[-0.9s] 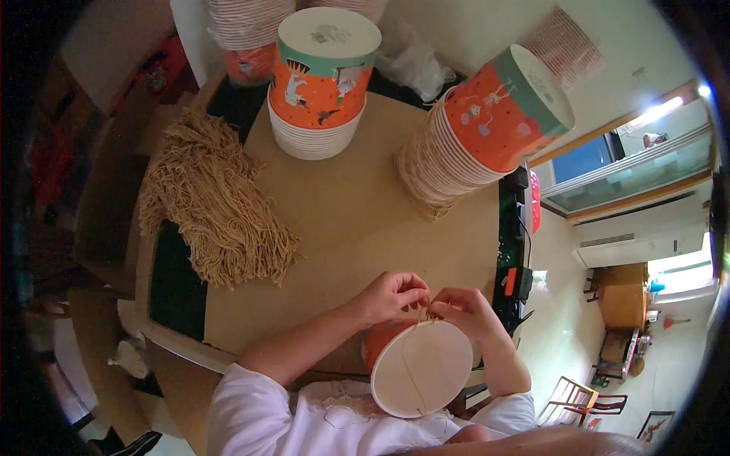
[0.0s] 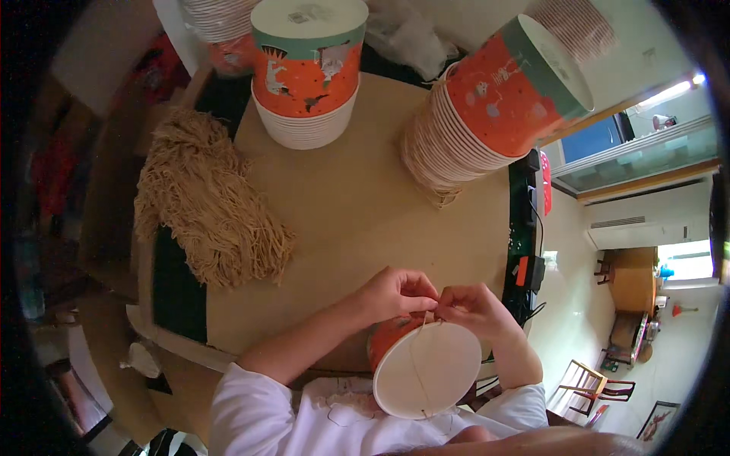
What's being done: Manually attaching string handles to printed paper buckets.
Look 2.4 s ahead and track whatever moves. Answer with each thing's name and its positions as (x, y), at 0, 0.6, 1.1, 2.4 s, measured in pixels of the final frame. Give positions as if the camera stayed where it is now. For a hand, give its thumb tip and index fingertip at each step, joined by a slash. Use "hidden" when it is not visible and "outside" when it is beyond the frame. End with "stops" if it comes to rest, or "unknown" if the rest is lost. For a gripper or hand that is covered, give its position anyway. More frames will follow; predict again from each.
tan string handle: (416, 340) (420, 337) (425, 335) (433, 335)
left hand: (435, 304)/(435, 299) (426, 297)/(431, 294) (428, 295)/(428, 298) (427, 288)/(423, 292)

